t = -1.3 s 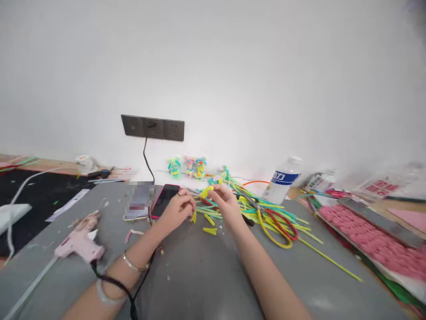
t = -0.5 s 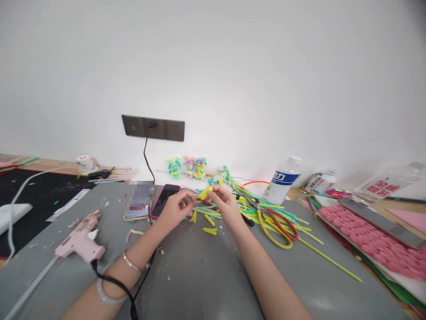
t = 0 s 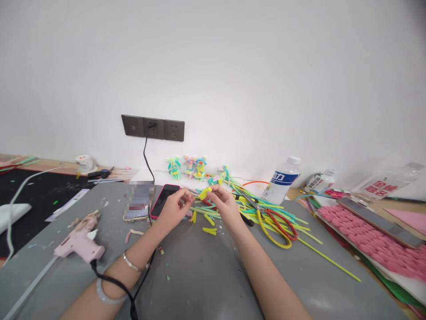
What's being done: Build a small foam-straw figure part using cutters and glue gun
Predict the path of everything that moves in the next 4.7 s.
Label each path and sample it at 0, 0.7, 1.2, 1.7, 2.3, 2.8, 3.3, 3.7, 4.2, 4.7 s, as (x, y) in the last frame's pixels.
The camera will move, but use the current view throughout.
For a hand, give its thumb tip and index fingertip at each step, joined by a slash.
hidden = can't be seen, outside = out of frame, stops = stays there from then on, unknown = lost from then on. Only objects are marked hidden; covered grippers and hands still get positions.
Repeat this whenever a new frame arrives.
yellow foam-straw figure part: (205, 193) (204, 192) (205, 193) (204, 194) (199, 198) (200, 198) (199, 199) (199, 199) (198, 196) (201, 199)
left hand: (191, 201)/(189, 203) (194, 202)/(195, 203) (188, 205)/(188, 207) (185, 200)/(188, 205) (200, 204)/(199, 199) (200, 202)/(199, 200) (200, 202)/(196, 203) (200, 201)/(198, 200) (197, 198)/(191, 202) (200, 201)/(193, 205)
right hand: (207, 192)/(208, 194) (207, 192)/(208, 194) (207, 193)/(208, 194) (205, 194)/(206, 195) (200, 198)/(201, 198) (200, 199)/(201, 196) (198, 200)/(199, 199) (199, 199)/(199, 199) (199, 202)/(197, 192) (200, 200)/(202, 195)

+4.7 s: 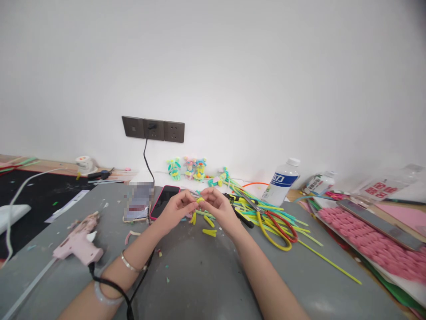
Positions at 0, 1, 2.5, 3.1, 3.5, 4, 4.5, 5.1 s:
left hand: (199, 203)/(193, 206) (199, 205)/(194, 210) (192, 195)/(188, 200) (194, 196)/(189, 201) (196, 198)/(191, 201) (198, 199)/(193, 203) (198, 200)/(193, 203) (200, 205)/(196, 207)
right hand: (200, 201)/(202, 196) (199, 203)/(201, 206) (203, 197)/(205, 200) (202, 198)/(204, 201) (198, 201)/(212, 209) (194, 204)/(204, 208) (196, 202)/(204, 206) (198, 201)/(203, 204)

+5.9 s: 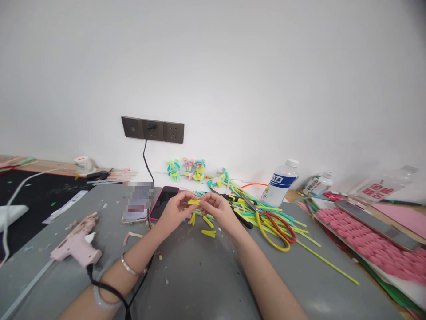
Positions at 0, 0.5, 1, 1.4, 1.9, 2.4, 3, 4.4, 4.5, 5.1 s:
left hand: (198, 205)/(196, 202) (198, 204)/(196, 205) (196, 201)/(193, 202) (195, 200)/(194, 198) (197, 203)/(194, 204) (195, 197)/(193, 197) (198, 202)/(198, 199) stops

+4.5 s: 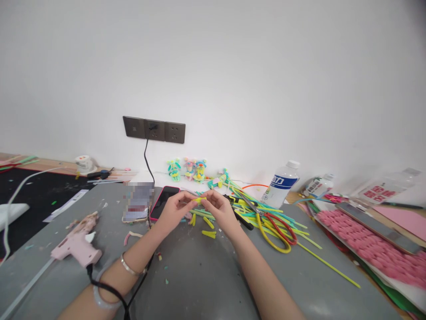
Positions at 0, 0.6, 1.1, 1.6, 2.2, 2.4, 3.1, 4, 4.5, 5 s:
yellow foam-straw figure part: (199, 200) (197, 200) (214, 188) (245, 181) (217, 186) (213, 189) (207, 195) (199, 203) (200, 201) (196, 199)
left hand: (197, 202)/(197, 202) (196, 201)/(196, 201) (185, 202)/(187, 205) (183, 201)/(182, 204) (184, 190)/(184, 203) (187, 192)/(184, 209) (197, 199)/(189, 214) (201, 205)/(201, 201) (199, 204)/(201, 206) (198, 200)/(199, 197)
right hand: (201, 200)/(202, 200) (200, 201)/(202, 199) (217, 189)/(218, 189) (247, 183)/(249, 186) (222, 188)/(223, 189) (216, 190)/(217, 191) (212, 192)/(213, 194) (202, 199)/(204, 202) (201, 201)/(201, 203) (223, 186)/(215, 186)

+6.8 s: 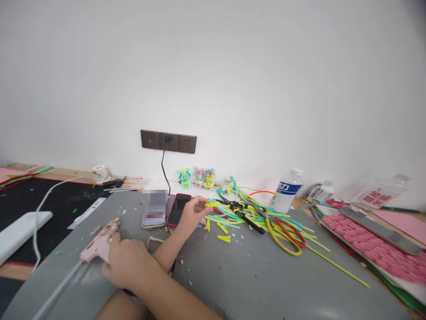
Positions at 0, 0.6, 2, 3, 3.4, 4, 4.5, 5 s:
yellow foam-straw figure part: (212, 204) hidden (205, 201) stops
pink hot glue gun: (101, 245) (223, 190) (234, 210) (237, 207) stops
right hand: (103, 270)/(114, 239) (211, 201)/(205, 194) (231, 216)/(230, 226) (233, 214)/(230, 224) stops

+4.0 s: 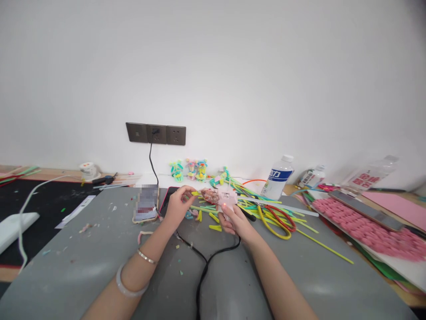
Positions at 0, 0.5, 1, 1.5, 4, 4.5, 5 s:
yellow foam-straw figure part: (195, 193) (195, 193) (195, 192) (195, 190) (200, 196) (199, 195) (205, 199)
pink hot glue gun: (225, 196) (224, 198) (226, 196) (228, 196) (105, 231) (109, 232) (109, 232)
short yellow foam-straw piece: (214, 218) (214, 218) (214, 218) (214, 218) (214, 218) (214, 218) (208, 209)
left hand: (196, 195)/(195, 194) (195, 195)/(194, 193) (194, 195)/(193, 193) (194, 193)/(192, 192) (200, 200)/(198, 197) (200, 199)/(197, 196) (205, 202)/(201, 201)
right hand: (222, 204)/(219, 213) (221, 205)/(219, 214) (222, 204)/(219, 213) (223, 203)/(221, 211) (109, 241)/(118, 217) (216, 213)/(215, 214) (216, 210)/(215, 212)

